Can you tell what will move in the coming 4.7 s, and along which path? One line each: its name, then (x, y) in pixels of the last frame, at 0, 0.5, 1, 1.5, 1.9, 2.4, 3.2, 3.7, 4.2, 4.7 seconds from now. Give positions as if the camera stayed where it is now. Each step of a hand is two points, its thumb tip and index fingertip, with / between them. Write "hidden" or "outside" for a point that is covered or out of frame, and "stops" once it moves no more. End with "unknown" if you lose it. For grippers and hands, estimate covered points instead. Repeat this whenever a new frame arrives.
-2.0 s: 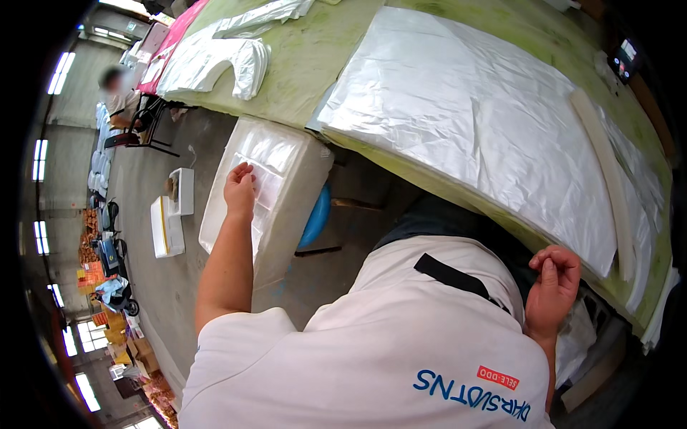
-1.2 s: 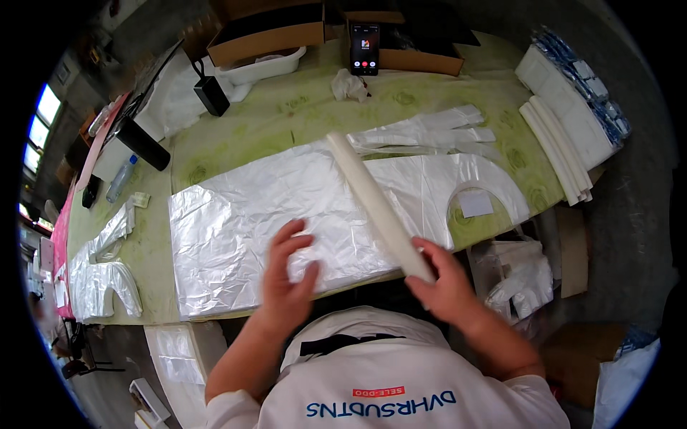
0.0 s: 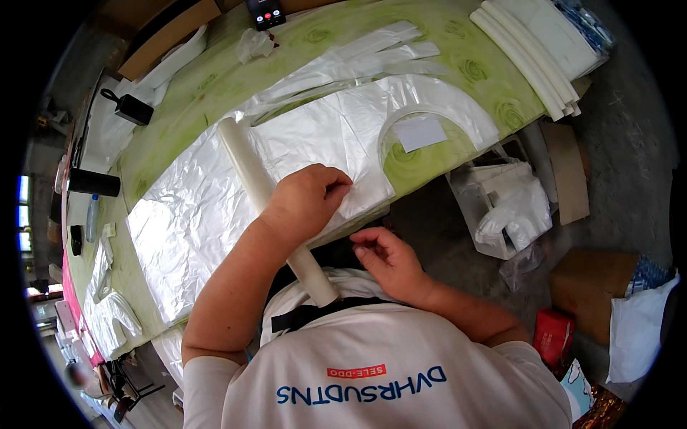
cream foam tube: (270, 212) (270, 212) (270, 212) (270, 212) (270, 212) (266, 214) (262, 213) (262, 213) (259, 214) (256, 215)
thin white plastic apron: (290, 182) (295, 179) (296, 176) (252, 194) (234, 206) (228, 217) (221, 213) (219, 215) stops
left hand: (343, 191)/(342, 184) (331, 185)/(332, 177) (344, 109)/(321, 91) (159, 196)/(154, 180) (165, 222)/(150, 205) (265, 229)/(237, 190) (254, 224)/(232, 183) (229, 216)/(220, 180) (179, 231)/(167, 213) (271, 234)/(271, 208)
right hand: (357, 254)/(354, 241) (363, 182)/(356, 160) (363, 134)/(350, 98) (379, 118)/(388, 83) (384, 117)/(384, 91) (309, 295)/(286, 281) (304, 291)/(281, 274) (296, 289)/(279, 269) (290, 287)/(275, 268) (286, 287)/(273, 269)

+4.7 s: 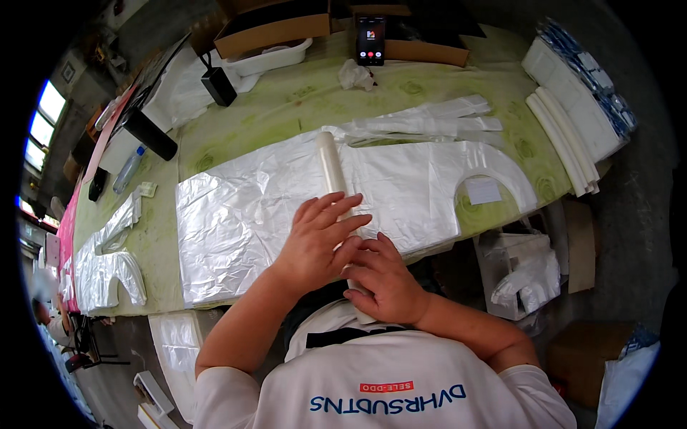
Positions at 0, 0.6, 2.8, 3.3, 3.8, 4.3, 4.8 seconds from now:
cream foam tube: (343, 223) (300, 237) (290, 238) (251, 246) (196, 260) (173, 258) (300, 240)
thin white plastic apron: (268, 220) (265, 223) (243, 229) (222, 230) (188, 234) (168, 236) (284, 207)
left hand: (356, 243)/(365, 220) (319, 251)/(318, 220) (286, 240)/(290, 218) (250, 257)/(246, 239) (207, 267)/(179, 244) (177, 267)/(156, 248) (287, 236)/(278, 211)
right hand: (350, 296)/(345, 276) (343, 224)/(336, 196) (308, 282)/(297, 273) (298, 329)/(287, 321) (332, 320)/(324, 313) (341, 313)/(332, 307) (338, 266)/(335, 258)

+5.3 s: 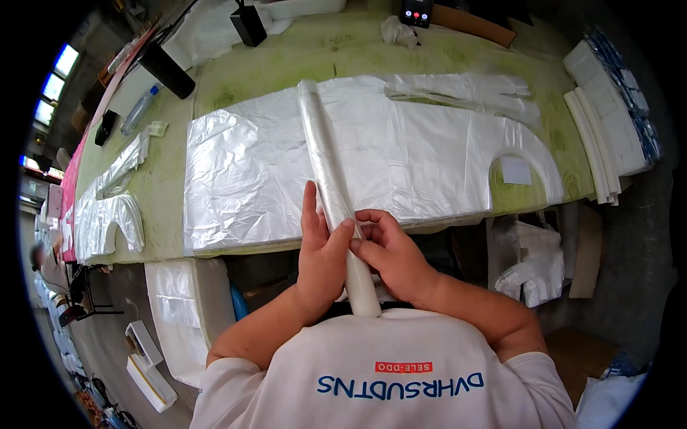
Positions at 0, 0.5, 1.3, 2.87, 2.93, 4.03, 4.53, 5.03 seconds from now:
cream foam tube: (336, 198) (386, 188) (387, 191) (482, 252) (471, 234) (432, 124) stops
thin white plastic apron: (327, 166) (372, 158) (371, 169) (368, 158) (367, 159) (375, 203) (371, 170) (371, 180)
left hand: (345, 225)/(313, 187) (326, 123)/(295, 95) (313, 130)/(328, 119) (378, 194)/(385, 137) (375, 229)/(391, 169) (364, 243)/(373, 196) (356, 209)/(342, 158) (379, 226)/(381, 166)
right hand: (352, 241)/(353, 221) (414, 253)/(417, 214) (435, 268)/(437, 231) (501, 318)/(505, 291) (502, 299)/(507, 269) (393, 223)/(387, 213) (380, 190)/(389, 183) (387, 204)/(392, 182)

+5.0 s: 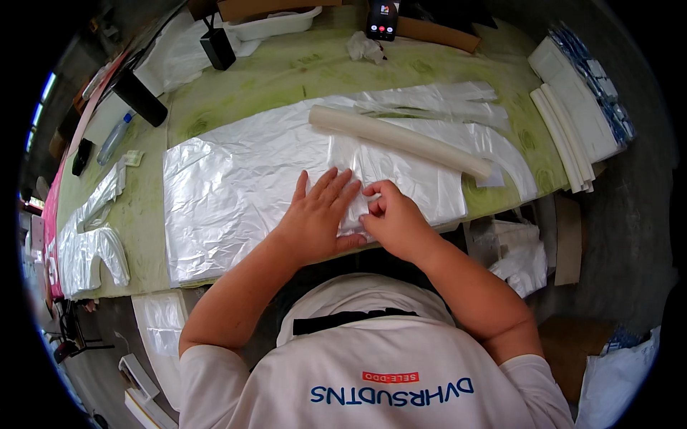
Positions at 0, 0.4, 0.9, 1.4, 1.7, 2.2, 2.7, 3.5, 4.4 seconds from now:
thin white plastic apron: (348, 198) (368, 229) (368, 210) (371, 200) (376, 204) (359, 274) (361, 275) (338, 270) (176, 345)
left hand: (359, 242)/(356, 185) (336, 258)/(371, 229) (345, 221)/(346, 203) (367, 227)/(372, 184) (373, 235)/(375, 195) (359, 261)/(365, 255) (335, 280)/(324, 257) (316, 286)/(318, 278) (174, 340)/(171, 334)
right hand: (365, 221)/(368, 199) (399, 256)/(389, 234) (386, 225)/(388, 212) (384, 212)/(391, 182) (385, 207)/(387, 176) (376, 269)/(374, 241) (374, 268)/(377, 260) (366, 263)/(364, 249) (372, 263)/(367, 256)

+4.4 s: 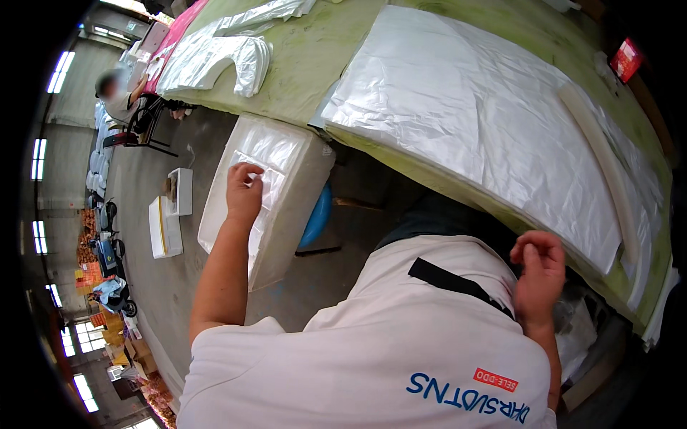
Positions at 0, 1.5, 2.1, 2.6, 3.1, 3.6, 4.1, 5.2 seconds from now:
cream foam tube: (606, 166) (606, 166) (606, 166) (606, 166) (606, 166) (606, 166) (551, 182) (520, 158)
thin white plastic apron: (488, 123) (600, 198) (602, 204) (593, 194) (584, 188) (526, 137) (521, 123) (494, 106)
left hand: (257, 179)/(259, 171) (586, 249)/(597, 233) (597, 217)/(593, 209) (592, 232)/(593, 219) (646, 202)/(641, 188) (455, 46)/(452, 44) (539, 176)/(559, 142) (518, 176)/(537, 140)
right hand: (531, 247)/(534, 238) (541, 278)/(552, 258) (594, 250)/(604, 238) (625, 225)/(646, 217) (623, 226)/(648, 214) (631, 243)/(644, 242) (602, 244)/(616, 231) (559, 114)/(570, 103)

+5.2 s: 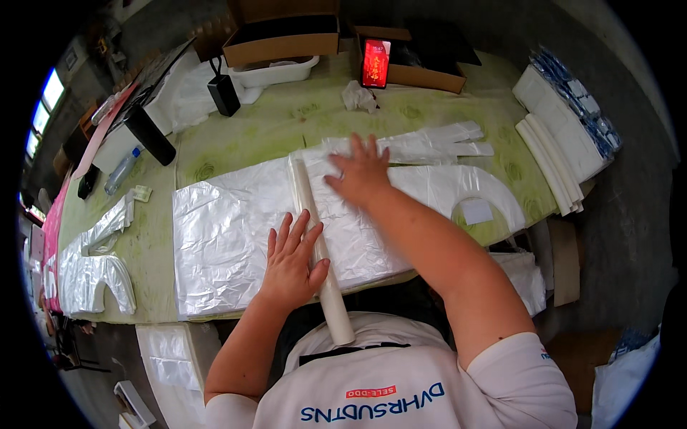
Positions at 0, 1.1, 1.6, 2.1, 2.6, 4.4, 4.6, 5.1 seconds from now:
cream foam tube: (318, 249) (314, 251) (310, 253) (307, 253) (305, 254) (168, 286) (211, 270) (313, 289)
thin white plastic apron: (274, 231) (259, 239) (257, 239) (255, 241) (254, 244) (165, 255) (197, 231) (308, 256)
left hand: (323, 264)/(319, 227) (300, 255)/(292, 224) (324, 266)/(326, 236) (314, 274)/(321, 241) (312, 276)/(319, 243) (178, 307)/(154, 286) (211, 296)/(200, 268) (326, 329)/(296, 294)
right hand: (335, 179)/(341, 158) (323, 253)/(312, 217) (333, 249)/(327, 236) (392, 182)/(401, 152) (355, 205)/(355, 177) (398, 307)/(396, 305) (378, 303)/(373, 294) (335, 298)/(324, 298)

